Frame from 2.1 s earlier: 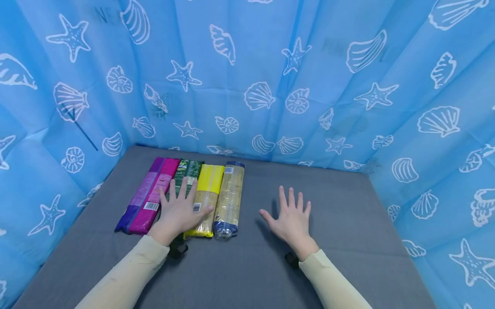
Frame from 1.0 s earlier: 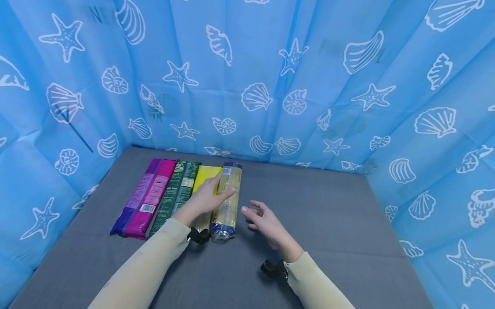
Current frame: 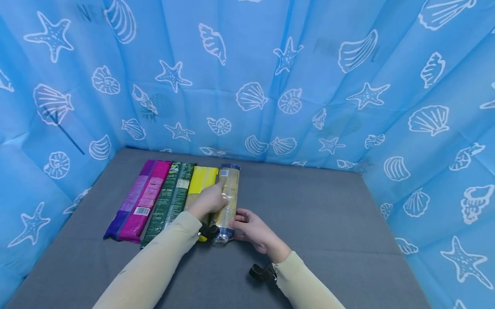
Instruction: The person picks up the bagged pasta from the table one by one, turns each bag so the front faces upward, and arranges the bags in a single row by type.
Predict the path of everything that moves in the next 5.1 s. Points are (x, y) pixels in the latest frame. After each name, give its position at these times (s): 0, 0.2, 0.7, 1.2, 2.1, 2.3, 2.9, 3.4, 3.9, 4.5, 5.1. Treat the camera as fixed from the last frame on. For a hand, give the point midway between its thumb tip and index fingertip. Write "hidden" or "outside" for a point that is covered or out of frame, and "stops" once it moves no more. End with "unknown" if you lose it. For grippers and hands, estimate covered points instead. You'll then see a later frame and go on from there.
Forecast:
blue and clear spaghetti bag: (226, 202) (230, 202) (231, 203) (232, 203) (236, 196) (237, 193) (231, 184) (230, 186) (225, 190) (232, 201) (235, 205)
left hand: (231, 188) (233, 189) (232, 190) (231, 190) (240, 182) (239, 179) (230, 171) (228, 175) (224, 174) (231, 178) (235, 183)
right hand: (238, 216) (237, 217) (237, 214) (240, 209) (247, 203) (246, 200) (239, 209) (238, 212) (237, 221) (248, 218) (246, 222)

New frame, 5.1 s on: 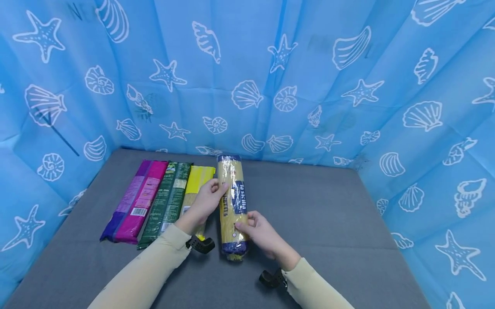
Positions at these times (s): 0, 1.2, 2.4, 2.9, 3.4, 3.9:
blue and clear spaghetti bag: (232, 204) (287, 191) (302, 190) stops
left hand: (232, 182) (286, 209) (304, 219) (286, 208) (234, 192) (209, 182)
right hand: (243, 221) (299, 199) (311, 197) (302, 184) (265, 186) (238, 197)

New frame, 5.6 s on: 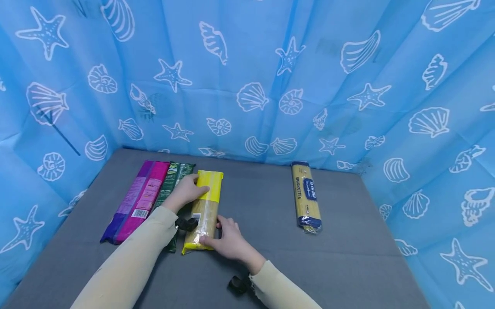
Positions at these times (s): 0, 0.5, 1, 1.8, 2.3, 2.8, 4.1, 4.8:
yellow pasta bag: (204, 209) (204, 209) (205, 208) (208, 205) (213, 202) (223, 194) stops
left hand: (207, 181) (207, 177) (212, 177) (211, 172) (214, 169) (223, 166) (220, 175) (214, 174)
right hand: (213, 227) (210, 225) (211, 225) (214, 218) (219, 215) (231, 205) (238, 210) (240, 211)

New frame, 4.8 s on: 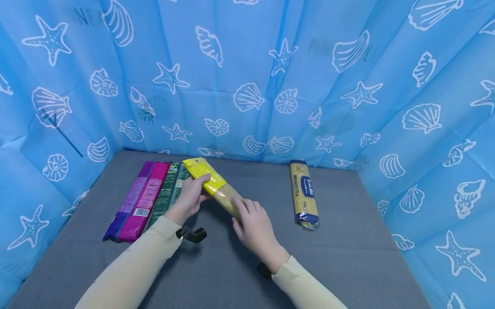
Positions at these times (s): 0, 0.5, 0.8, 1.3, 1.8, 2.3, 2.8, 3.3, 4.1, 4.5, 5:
yellow pasta bag: (219, 189) (217, 192) (218, 196) (221, 198) (231, 193) (242, 188) (258, 185) (277, 184) (278, 187) stops
left hand: (212, 173) (211, 167) (215, 171) (218, 174) (227, 176) (237, 183) (254, 195) (274, 204) (277, 205) (274, 209) (243, 193)
right hand: (237, 208) (242, 205) (238, 214) (237, 215) (247, 208) (258, 205) (271, 201) (287, 198) (290, 201) (284, 197) (266, 193)

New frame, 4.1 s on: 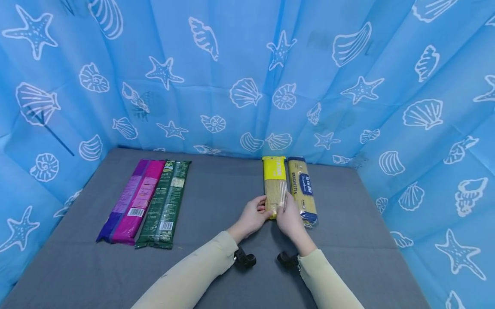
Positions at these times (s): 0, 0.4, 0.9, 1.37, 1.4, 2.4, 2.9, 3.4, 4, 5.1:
green pasta bag with red label: (165, 202) (165, 202) (165, 202) (165, 202) (165, 202) (166, 205) (168, 206) (168, 208) (169, 208) (197, 202)
left hand: (275, 204) (272, 208) (241, 192) (200, 173) (197, 172) (183, 181) (183, 168) (176, 169) (167, 163) (180, 161)
right hand: (289, 199) (282, 195) (264, 192) (239, 197) (238, 198) (185, 231) (178, 233) (180, 235) (185, 232) (214, 218)

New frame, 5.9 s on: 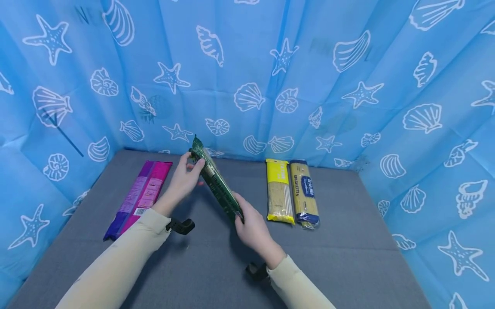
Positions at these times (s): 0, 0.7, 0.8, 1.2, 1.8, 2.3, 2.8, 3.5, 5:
green pasta bag with red label: (217, 182) (213, 180) (213, 181) (213, 184) (212, 189) (215, 200) (219, 204) (243, 196) (248, 190)
left hand: (201, 154) (200, 162) (200, 163) (201, 164) (199, 161) (207, 164) (217, 176) (241, 197) (246, 199)
right hand: (237, 204) (236, 207) (236, 208) (236, 211) (236, 205) (232, 217) (237, 220) (256, 205) (258, 200)

